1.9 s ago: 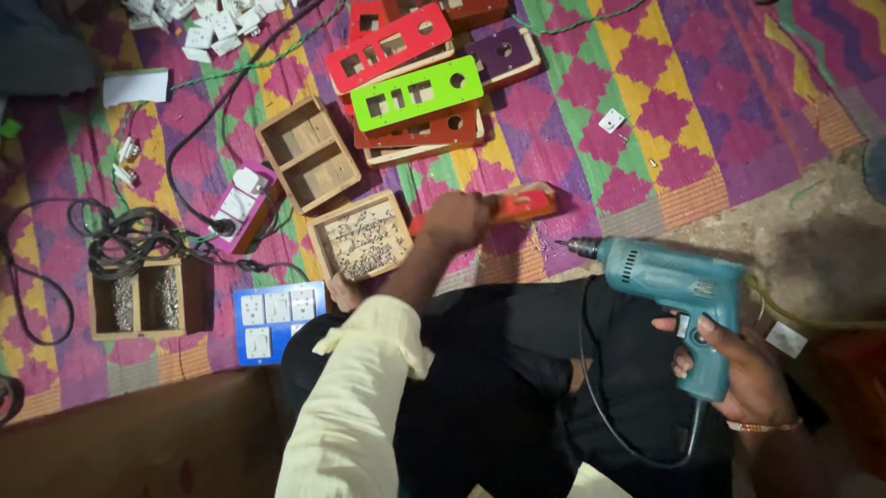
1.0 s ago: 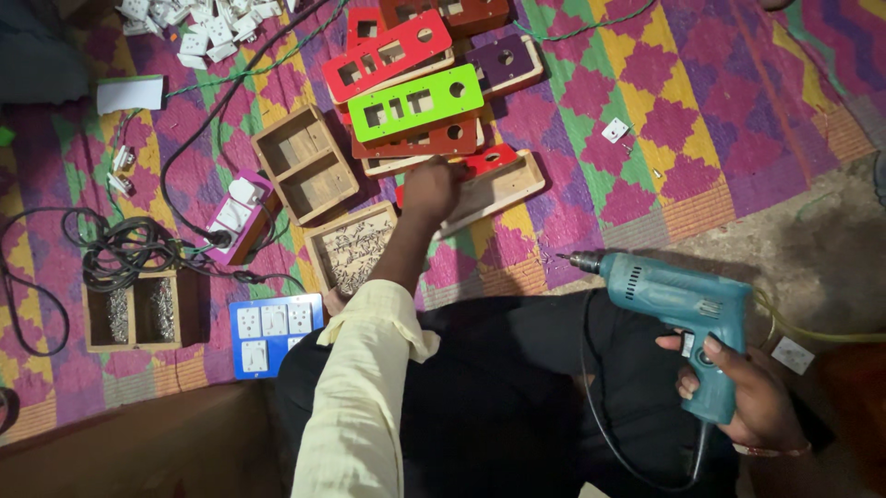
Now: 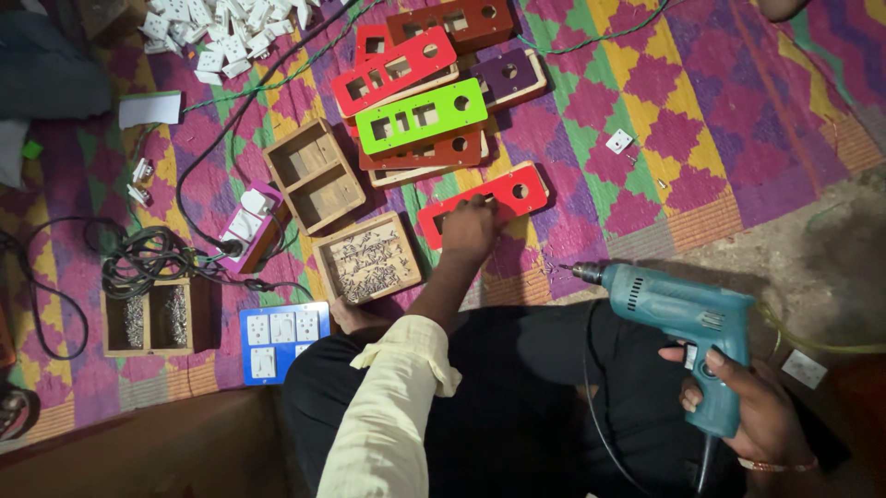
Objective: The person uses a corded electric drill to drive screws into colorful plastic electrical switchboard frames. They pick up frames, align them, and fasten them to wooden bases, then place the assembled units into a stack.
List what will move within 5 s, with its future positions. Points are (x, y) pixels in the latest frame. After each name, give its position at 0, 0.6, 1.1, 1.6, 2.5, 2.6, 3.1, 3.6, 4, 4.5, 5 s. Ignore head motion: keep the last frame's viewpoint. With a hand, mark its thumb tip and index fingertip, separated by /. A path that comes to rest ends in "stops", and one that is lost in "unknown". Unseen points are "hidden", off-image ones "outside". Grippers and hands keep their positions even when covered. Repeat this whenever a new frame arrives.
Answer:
teal corded electric drill: (681, 307) (681, 308) (680, 309) (680, 309) (674, 311) (673, 314) (669, 317) (655, 300) (685, 318) (667, 308) (735, 255)
red switchboard frame on wooden base: (483, 205) (486, 206) (487, 206) (486, 206) (408, 101) (392, 81) (425, 61) (413, 79) stops
brown switchboard frame on wooden base: hidden hidden hidden hidden hidden hidden outside outside outside (794, 208) (506, 222)
left hand: (503, 223)/(493, 209) (506, 225)/(497, 212) (503, 223)/(497, 211) (508, 225)/(499, 207) (438, 129)/(417, 123) (427, 111)/(406, 103) (466, 99)/(456, 76) outside outside (690, 284)/(724, 200) (483, 242)/(489, 196)
right hand: (718, 352)/(688, 328) (718, 352)/(689, 329) (717, 354)/(687, 331) (719, 354)/(689, 333) (713, 358)/(685, 335) (709, 357)/(678, 338) (687, 357)/(659, 334) (653, 341)/(638, 347) (679, 353)/(656, 350) (678, 337)/(651, 324) (752, 309)/(717, 289)

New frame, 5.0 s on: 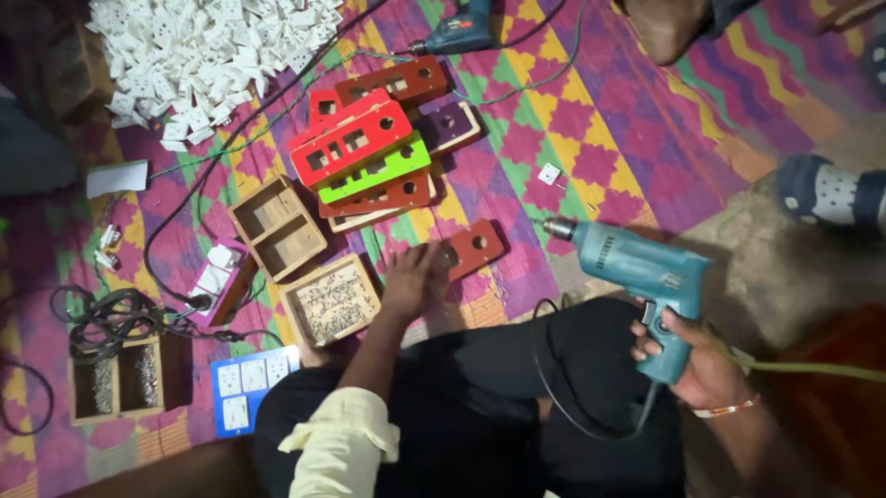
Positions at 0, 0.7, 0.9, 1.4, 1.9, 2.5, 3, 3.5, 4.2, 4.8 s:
teal corded electric drill: (644, 268) (553, 251) (550, 251) (550, 252) (550, 253) (532, 261) (545, 264) (592, 286) (613, 286) (542, 236)
left hand: (437, 278)/(437, 236) (466, 289)/(450, 240) (465, 287)/(451, 239) (465, 285)/(452, 238) (465, 285)/(452, 238) (465, 284)/(453, 238) (461, 276)/(454, 237) (486, 268)/(488, 243) (507, 281)/(500, 266) (479, 267)/(461, 228)
right hand: (662, 313)/(636, 299) (563, 281)/(580, 287) (564, 279)/(579, 291) (563, 280)/(585, 297) (568, 281)/(588, 300) (547, 296)/(577, 297) (556, 307)/(578, 306) (611, 322)/(604, 325) (630, 321)/(624, 308) (548, 276)/(560, 276)

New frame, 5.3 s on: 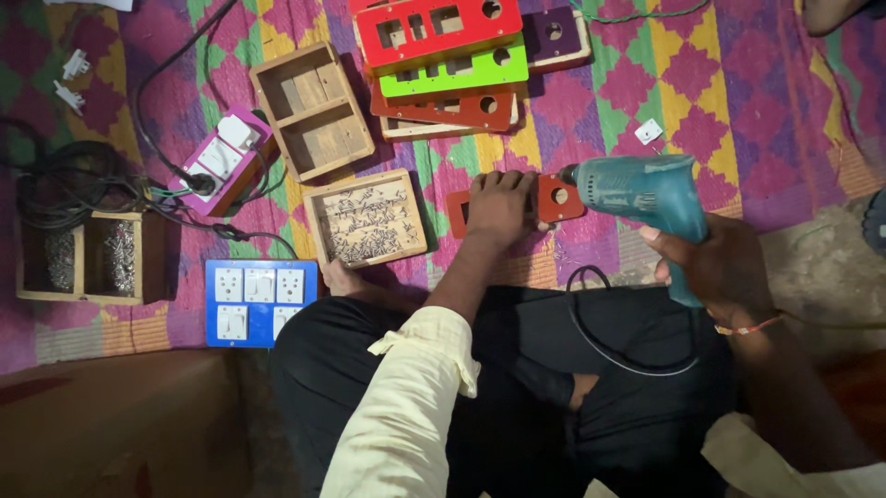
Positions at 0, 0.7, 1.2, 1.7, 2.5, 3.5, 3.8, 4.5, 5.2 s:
teal corded electric drill: (640, 190) (638, 190) (628, 186) (617, 155) (731, 285) (614, 267) (565, 252) (552, 243) (523, 246)
left hand: (536, 218)/(532, 171) (540, 220)/(534, 172) (541, 224)/(533, 173) (539, 212)/(533, 172) (557, 192)/(553, 171) (452, 252)/(452, 187) (459, 232)/(452, 183) (470, 221)/(457, 196) (464, 208)/(457, 196)
right hand: (648, 233)/(656, 246) (647, 233)/(655, 242) (640, 231)/(648, 231) (633, 192)/(650, 206) (733, 329)/(728, 304) (638, 310)/(641, 323) (585, 294)/(594, 305) (573, 282)/(587, 299) (533, 292)/(559, 293)

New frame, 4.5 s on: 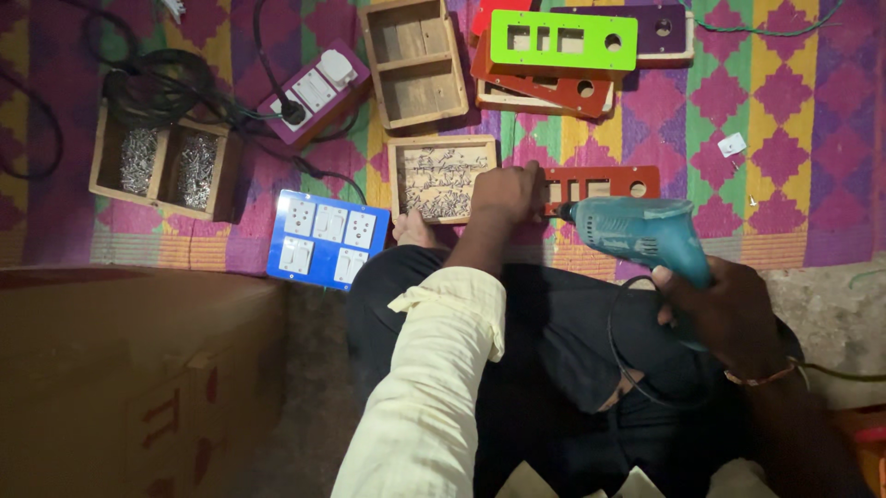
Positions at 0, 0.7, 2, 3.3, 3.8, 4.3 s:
teal corded electric drill: (640, 232) (617, 227) (692, 264) (715, 269) (716, 265) (655, 197)
left hand: (536, 204)/(528, 177) (536, 189)/(529, 177) (557, 214)/(563, 203) (556, 208)/(551, 205) (575, 203)/(560, 193) (541, 203)/(545, 164)
right hand: (657, 272)/(664, 293) (622, 273)/(643, 281) (711, 302)/(693, 307) (725, 313)/(711, 311) (728, 308)/(715, 310) (671, 238)/(665, 248)

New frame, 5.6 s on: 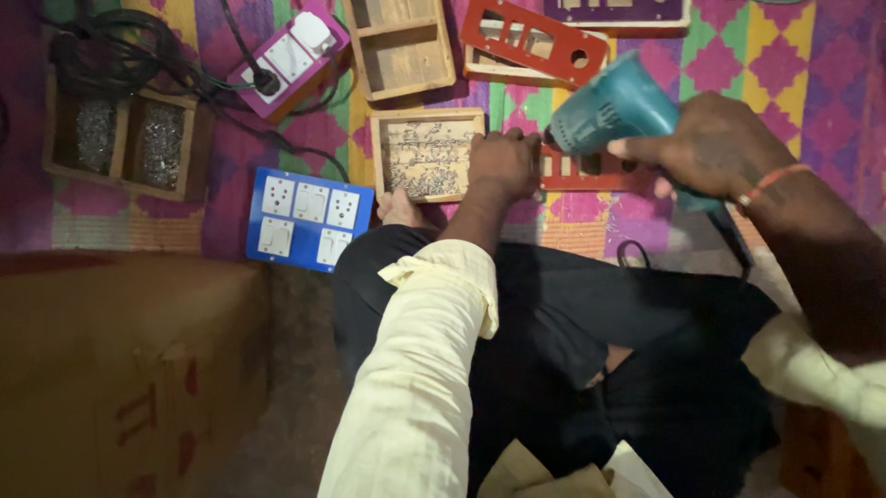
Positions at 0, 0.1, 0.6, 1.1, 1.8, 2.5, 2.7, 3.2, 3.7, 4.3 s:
teal corded electric drill: (616, 111) (615, 110) (677, 198) (743, 292) (740, 294) (735, 294) (735, 294) (728, 296) (730, 314) (722, 289)
brown switchboard frame on wooden base: (581, 166) (583, 166) (578, 165) (591, 167) (588, 164) (594, 164) (597, 166) outside outside outside
left hand: (537, 156)/(534, 142) (537, 158)/(535, 143) (539, 158)/(540, 136) (543, 152)/(539, 149) (547, 132)/(543, 131) (585, 189)/(597, 159) (568, 164)/(581, 134) (584, 23)/outside (868, 290)/outside outside
right hand: (617, 158)/(644, 177) (618, 157)/(655, 178) (682, 245)/(674, 254) (750, 343)/(725, 335) (759, 338)/(725, 336) (752, 340)/(726, 321) (742, 340)/(705, 329) (737, 341)/(704, 323) (715, 328)/(693, 319) (717, 331)/(689, 316)

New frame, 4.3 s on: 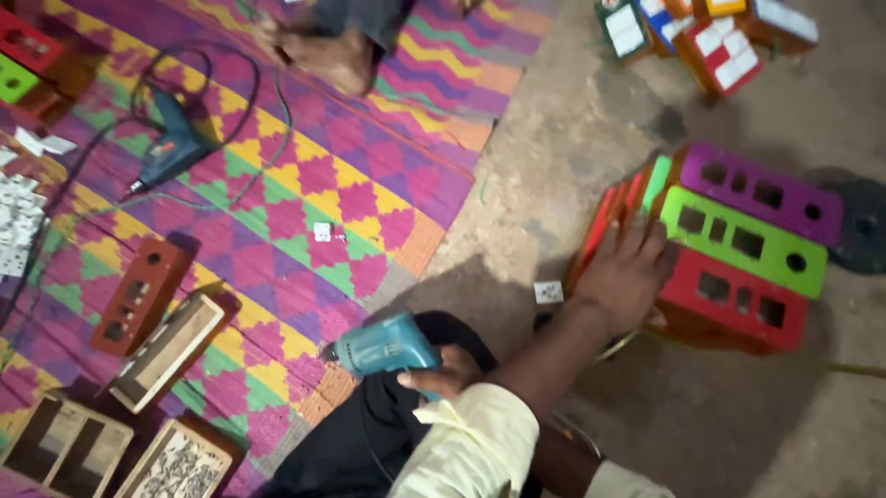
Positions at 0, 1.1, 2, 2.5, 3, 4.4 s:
teal corded electric drill: (388, 349) (380, 321) (345, 324) (339, 327) (331, 330) (383, 314)
red switchboard frame on wooden base: (723, 296) (267, 361) (270, 369) stops
left hand: (657, 316)/(672, 245) (277, 400)/(225, 381) (309, 386)/(259, 355) (308, 386)/(259, 354) (308, 382)/(263, 353) (310, 377)/(265, 348)
right hand: (405, 381)/(402, 379) (401, 352)/(402, 346) (369, 353)/(384, 347) (360, 357)/(379, 349) (349, 359)/(378, 350) (406, 337)/(406, 334)

